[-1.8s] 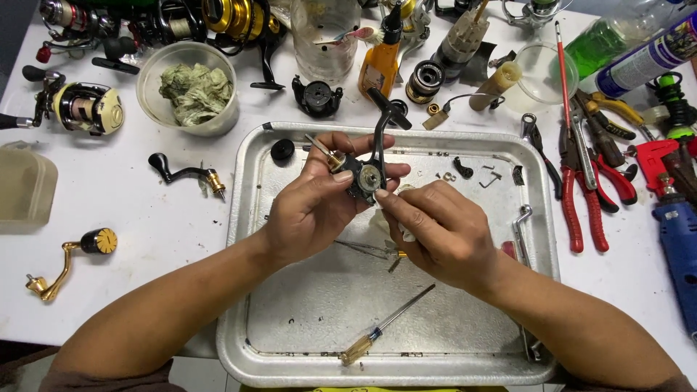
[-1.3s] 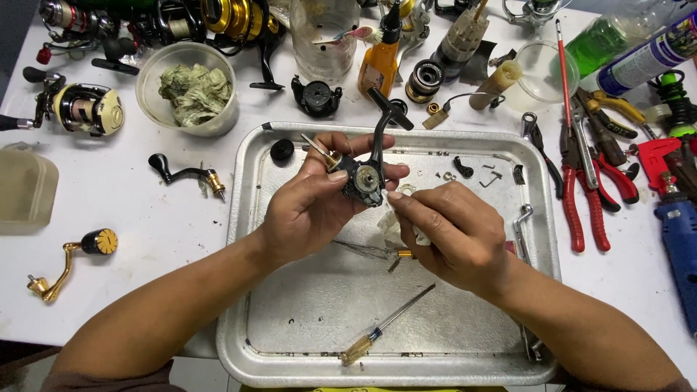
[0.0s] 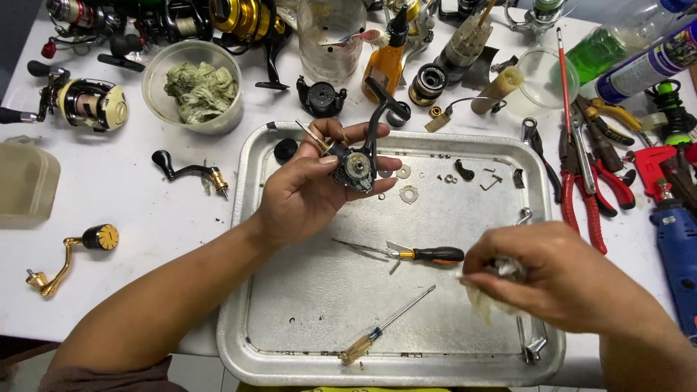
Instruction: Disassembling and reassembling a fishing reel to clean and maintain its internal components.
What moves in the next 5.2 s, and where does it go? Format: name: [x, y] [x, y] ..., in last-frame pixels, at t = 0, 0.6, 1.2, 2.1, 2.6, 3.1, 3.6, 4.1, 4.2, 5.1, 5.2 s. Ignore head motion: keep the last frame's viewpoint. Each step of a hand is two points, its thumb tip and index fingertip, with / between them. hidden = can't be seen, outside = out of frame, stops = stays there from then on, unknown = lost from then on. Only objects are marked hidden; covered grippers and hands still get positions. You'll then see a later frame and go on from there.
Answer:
black spinning reel body: [357, 163] [344, 172] [346, 176] [347, 182] [339, 178] [337, 179] [338, 170] [340, 167] [338, 166] [344, 168] [344, 169]
white cloth rag: [492, 285] [484, 323] stops
black and orange screwdriver: [429, 255] [432, 251] [409, 217] [390, 212] [397, 211] [386, 208] [393, 203] [400, 197] [392, 196] [397, 197] [402, 196]
thin steel reel shaft: [309, 133] [303, 152] [297, 172] [313, 202] [300, 197] [300, 198] [303, 182] [299, 173] [297, 170] [304, 170] [306, 172]
round metal drive gear: [358, 166] [344, 177] [348, 182] [354, 188] [348, 185] [344, 184] [344, 175] [344, 173] [342, 172] [347, 174] [348, 175]
left hand: [334, 163]/[342, 137] [341, 176]/[357, 146] [349, 188]/[357, 151] [357, 204]/[369, 172] [349, 202]/[351, 166] [346, 203]/[348, 170] [348, 187]/[347, 150] [346, 183]/[348, 141] [344, 180]/[345, 138] [349, 183]/[350, 140] [348, 186]/[352, 142]
right hand: [463, 285]/[464, 275] [434, 265]/[442, 249] [403, 221]/[400, 221] [389, 206]/[395, 225] [381, 206]/[394, 216] [376, 211]/[390, 209] [390, 216]/[384, 198] [388, 203]/[403, 174] [403, 190]/[397, 177] [403, 199]/[401, 165] [387, 212]/[399, 163]

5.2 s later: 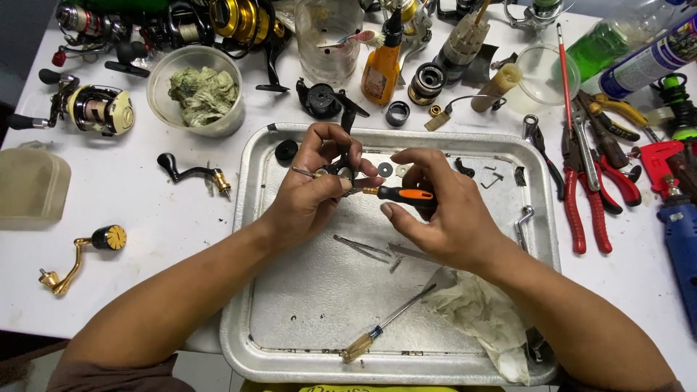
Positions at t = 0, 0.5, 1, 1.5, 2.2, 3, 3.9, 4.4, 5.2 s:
black spinning reel body: [341, 169] [341, 167] [348, 174] [349, 176] [353, 180] [350, 195] [347, 200] [351, 203] [352, 204]
black and orange screwdriver: [400, 195] [397, 200] [393, 214] [391, 217] [390, 217] hidden [379, 226] [383, 227] [389, 229]
thin steel reel shaft: [304, 172] [308, 176] [318, 182] [318, 182] [328, 183] [328, 172] [329, 161] [331, 169] [333, 167]
left hand: [345, 185]/[348, 142] [351, 186]/[346, 142] [356, 191]/[355, 150] [358, 193]/[358, 151] [365, 184]/[366, 154] [359, 177]/[365, 153] [358, 162]/[364, 158] stops
right hand: [385, 210]/[396, 161] [390, 202]/[378, 177] [382, 219]/[369, 192] [374, 223]/[363, 197] [381, 220]/[369, 201] [383, 219]/[363, 210] [383, 226]/[363, 224] [388, 231]/[366, 216] [393, 229]/[370, 226]

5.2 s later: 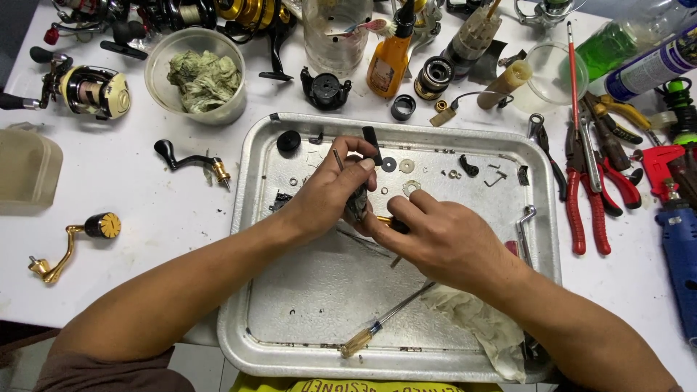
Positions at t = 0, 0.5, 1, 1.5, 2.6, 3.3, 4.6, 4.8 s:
black spinning reel body: [357, 198] [354, 200] [355, 206] [356, 205] [355, 199] [366, 199] [352, 167] [354, 173]
black and orange screwdriver: [394, 224] [390, 226] [394, 230] [391, 231] [396, 224] [408, 213] [413, 195] [406, 194]
thin steel reel shaft: [339, 160] [339, 155] [344, 160] [342, 158] [336, 157] [334, 178] [311, 186] [321, 199]
round metal drive gear: hidden hidden hidden hidden hidden [371, 199] [359, 169] [362, 175]
left hand: [367, 161]/[373, 152] [370, 159]/[376, 158] [376, 167]/[380, 162] [373, 164]/[380, 161] [368, 159]/[379, 153] [373, 175]/[380, 143] [363, 186]/[348, 107] [368, 192]/[356, 120]
right hand: [398, 225]/[375, 221] [395, 223]/[375, 227] [390, 232]/[369, 227] [390, 236]/[369, 231] [387, 225]/[376, 229] [385, 216]/[383, 204] [403, 197]/[397, 192] [404, 191]/[394, 192]

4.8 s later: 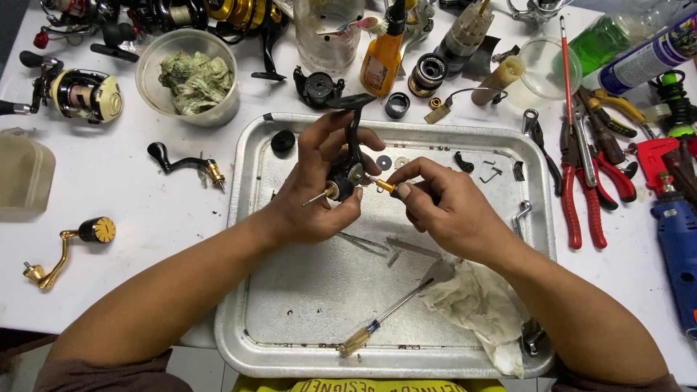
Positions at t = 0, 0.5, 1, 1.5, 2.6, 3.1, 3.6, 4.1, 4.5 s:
black spinning reel body: [347, 172] [351, 174] [356, 179] [356, 181] [354, 176] [364, 192] [363, 197] [360, 196] [304, 129]
black and orange screwdriver: [401, 192] [409, 193] [405, 202] hidden [411, 198] [395, 211] [390, 224] [389, 223] [409, 189]
thin steel reel shaft: [315, 198] [324, 201] [328, 202] [329, 200] [315, 170] [325, 173] [327, 168] [325, 164] [238, 101]
round metal drive gear: [356, 173] [360, 176] [363, 179] [365, 181] [361, 180] [365, 189] [368, 199] [367, 198] [309, 130]
left hand: [362, 190]/[348, 118] [366, 194]/[355, 118] [366, 199]/[363, 119] [367, 202]/[369, 123] [369, 192]/[357, 105] [366, 185]/[359, 109] [359, 165]/[366, 114] [357, 161]/[371, 117] [275, 85]/[288, 32]
right hand: [399, 188]/[389, 190] [398, 189]/[394, 170] [393, 204]/[376, 173] [395, 213]/[378, 185] [384, 211]/[389, 193] [390, 209]/[389, 201] [386, 218]/[387, 212] [388, 216]/[383, 210] [388, 200]/[384, 184]

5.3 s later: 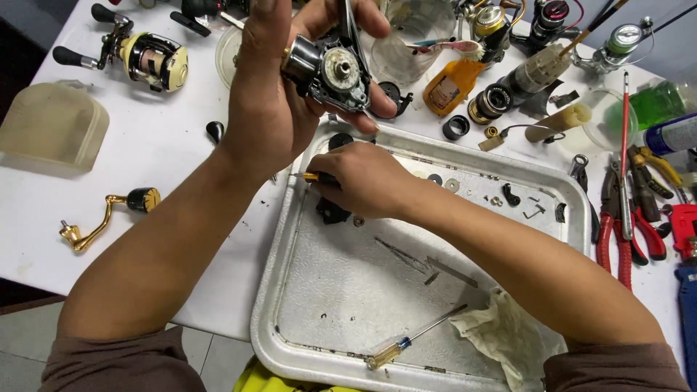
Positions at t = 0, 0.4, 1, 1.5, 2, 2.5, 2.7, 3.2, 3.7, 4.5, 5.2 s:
black spinning reel body: [332, 72] [397, 167] [431, 206] [444, 238] [432, 231] [394, 160] [402, 135] [409, 142] [420, 166] [436, 206] [435, 202]
black and orange screwdriver: [325, 180] [496, 151] [523, 188] [507, 207] [560, 156] [597, 152] [569, 184] [476, 209] [456, 234] [498, 206] [487, 208]
thin steel reel shaft: [390, 107] [392, 102] [486, 160] [509, 227] [524, 187] [557, 162] [534, 195] [445, 217] [425, 229] [498, 241] [498, 241]
round metal drive gear: [341, 69] [399, 170] [430, 206] [418, 191] [405, 176] [392, 160] [404, 139] [412, 144] [424, 168] [432, 188] [438, 204]
left hand: [281, 5]/[372, 25] [397, 93]/[446, 69] [459, 176]/[449, 181] [475, 245]/[468, 242] [462, 230]/[456, 234] [414, 134]/[422, 130] [405, 135]/[410, 104] [403, 157]/[410, 111] [400, 190]/[429, 129] [440, 207]/[457, 154] [440, 190]/[447, 140]
right hand: [310, 186]/[317, 181] [467, 152]/[465, 158] [483, 194]/[488, 193] [472, 205]/[476, 215] [534, 152]/[529, 169] [567, 142]/[559, 158] [539, 179]/[537, 195] [444, 210]/[442, 213] [446, 241]/[444, 223] [470, 204]/[470, 183] [460, 207]/[461, 191]

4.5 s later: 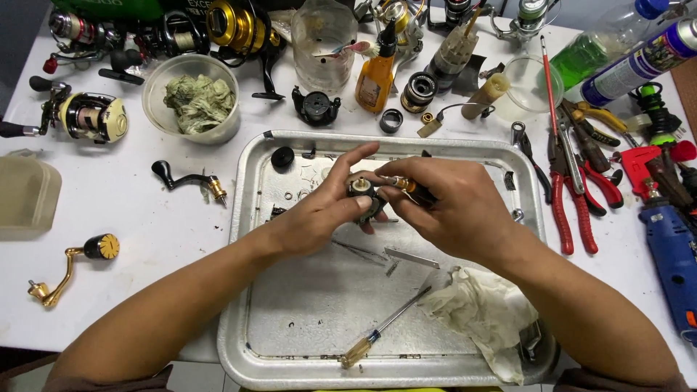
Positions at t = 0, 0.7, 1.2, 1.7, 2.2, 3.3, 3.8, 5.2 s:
black spinning reel body: [365, 199] [365, 196] [367, 193] [368, 191] [368, 187] [346, 181] [341, 185] [319, 190]
black and orange screwdriver: [413, 188] [409, 191] [393, 195] [401, 191] [398, 190] [422, 176] [423, 171] [433, 210]
round metal drive gear: [357, 183] [368, 197] [371, 193] [373, 190] [374, 191] [394, 180] [399, 178] [414, 222]
left hand: [365, 200]/[378, 146] [362, 184]/[366, 136] [361, 180]/[366, 133] [361, 179]/[363, 129] [363, 186]/[361, 120] [334, 164]/[348, 115] [344, 166]/[338, 109] [312, 138]/[336, 114]
right hand: [388, 191]/[383, 172] [384, 196]/[382, 181] [379, 200]/[378, 186] [386, 193]/[386, 181] [373, 199]/[378, 174] [400, 192]/[396, 168] [400, 193]/[405, 171] [422, 240]/[421, 210]

